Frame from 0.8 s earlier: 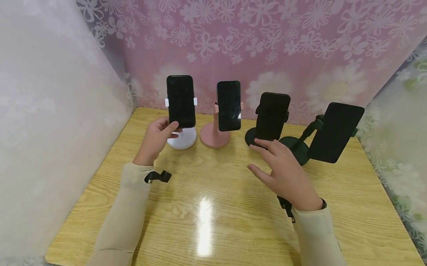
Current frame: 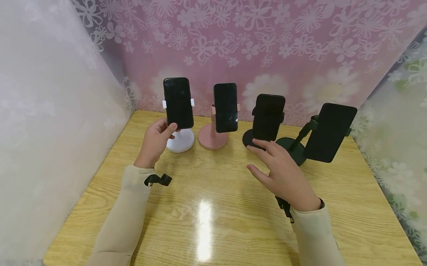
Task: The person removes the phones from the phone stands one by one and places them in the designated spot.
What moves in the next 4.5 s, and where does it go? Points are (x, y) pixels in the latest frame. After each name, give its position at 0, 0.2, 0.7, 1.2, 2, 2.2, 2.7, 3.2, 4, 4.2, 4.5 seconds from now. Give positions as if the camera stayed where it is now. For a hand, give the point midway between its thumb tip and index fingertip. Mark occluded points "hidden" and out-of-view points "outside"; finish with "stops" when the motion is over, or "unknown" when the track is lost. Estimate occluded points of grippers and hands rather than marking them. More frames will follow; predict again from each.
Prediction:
black smartphone: (178, 103) (176, 101) (175, 98) (177, 99) (227, 145) (237, 155) (250, 177) (242, 180) (236, 178) stops
white phone stand: (180, 134) (179, 135) (177, 135) (176, 138) (208, 191) (218, 201) (222, 209) (238, 209) stops
left hand: (183, 123) (181, 121) (179, 120) (176, 122) (208, 164) (215, 171) (225, 187) (221, 190) (226, 161) stops
right hand: (252, 158) (252, 158) (253, 154) (257, 150) (258, 158) (256, 162) (269, 180) (258, 177) (261, 191) (254, 196) (249, 195)

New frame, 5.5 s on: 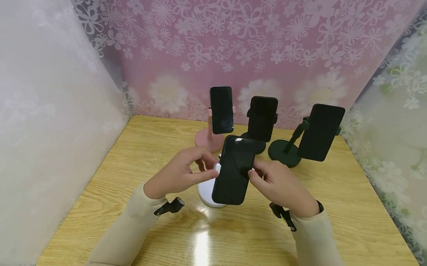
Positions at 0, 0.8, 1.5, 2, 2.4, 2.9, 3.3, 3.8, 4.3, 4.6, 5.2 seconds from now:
black smartphone: (235, 170) (234, 169) (233, 170) (234, 170) (234, 170) (235, 169) (235, 169) (233, 168) (233, 168) (234, 168) (226, 178)
right hand: (256, 176) (250, 173) (255, 174) (254, 176) (252, 179) (252, 177) (252, 177) (252, 177) (251, 176) (255, 157) (224, 142)

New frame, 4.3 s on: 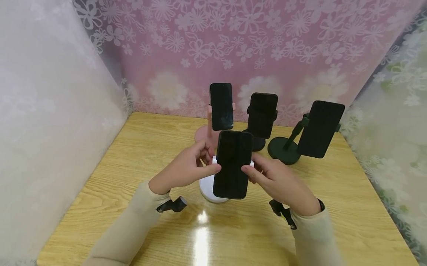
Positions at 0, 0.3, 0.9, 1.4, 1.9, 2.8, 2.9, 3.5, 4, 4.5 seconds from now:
black smartphone: (233, 165) (234, 165) (226, 174) (226, 180) (226, 182) (229, 186) (229, 186) (235, 186) stops
white phone stand: (208, 185) (209, 184) (209, 184) (209, 184) (209, 184) (212, 186) (211, 185) (214, 190) stops
left hand: (220, 163) (220, 165) (222, 166) (222, 166) (221, 168) (228, 168) (228, 168) (234, 171) stops
right hand: (251, 172) (254, 153) (224, 138) (222, 139) (224, 140) (230, 144) (231, 145) (233, 146) stops

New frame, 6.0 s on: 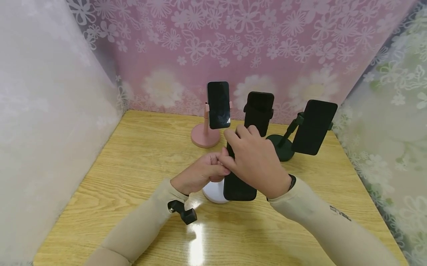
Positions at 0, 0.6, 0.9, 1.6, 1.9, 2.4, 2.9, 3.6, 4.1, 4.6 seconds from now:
black smartphone: (236, 183) (236, 181) (236, 181) (238, 181) (238, 181) (239, 181) (238, 184) (237, 173) (246, 167) (279, 186)
right hand: (233, 146) (233, 144) (233, 145) (236, 147) (236, 148) (235, 147) (230, 146) (226, 147) (239, 150) (281, 173)

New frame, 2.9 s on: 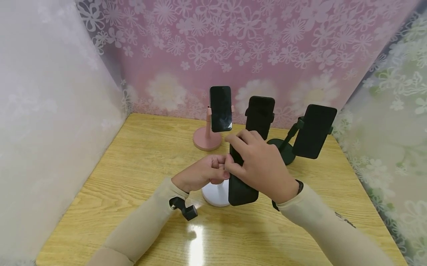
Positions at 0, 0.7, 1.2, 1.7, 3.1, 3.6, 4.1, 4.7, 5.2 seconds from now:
black smartphone: (240, 185) (238, 174) (247, 167) (280, 186) (284, 201) (284, 201) (282, 202) (282, 202) (281, 197)
left hand: (234, 172) (233, 170) (234, 173) (233, 171) (234, 170) (243, 167) stops
right hand: (231, 148) (228, 148) (240, 152) (281, 173) (276, 175) (276, 175) (274, 179) (270, 180) (266, 153)

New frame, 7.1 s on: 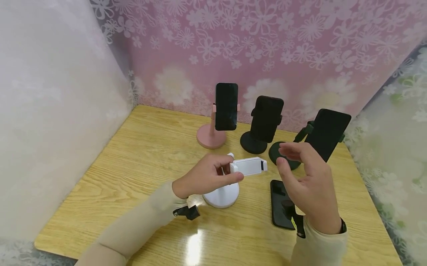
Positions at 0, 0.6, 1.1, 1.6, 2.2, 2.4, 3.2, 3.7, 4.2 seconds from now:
white phone stand: (223, 187) (210, 177) (174, 140) (163, 123) (163, 115) stops
left hand: (238, 177) (216, 146) (168, 111) (152, 101) (154, 95) (145, 95) (213, 145) stops
right hand: (284, 153) (287, 152) (287, 153) (280, 154) (266, 160) (267, 158) (270, 150) (270, 149) (267, 152)

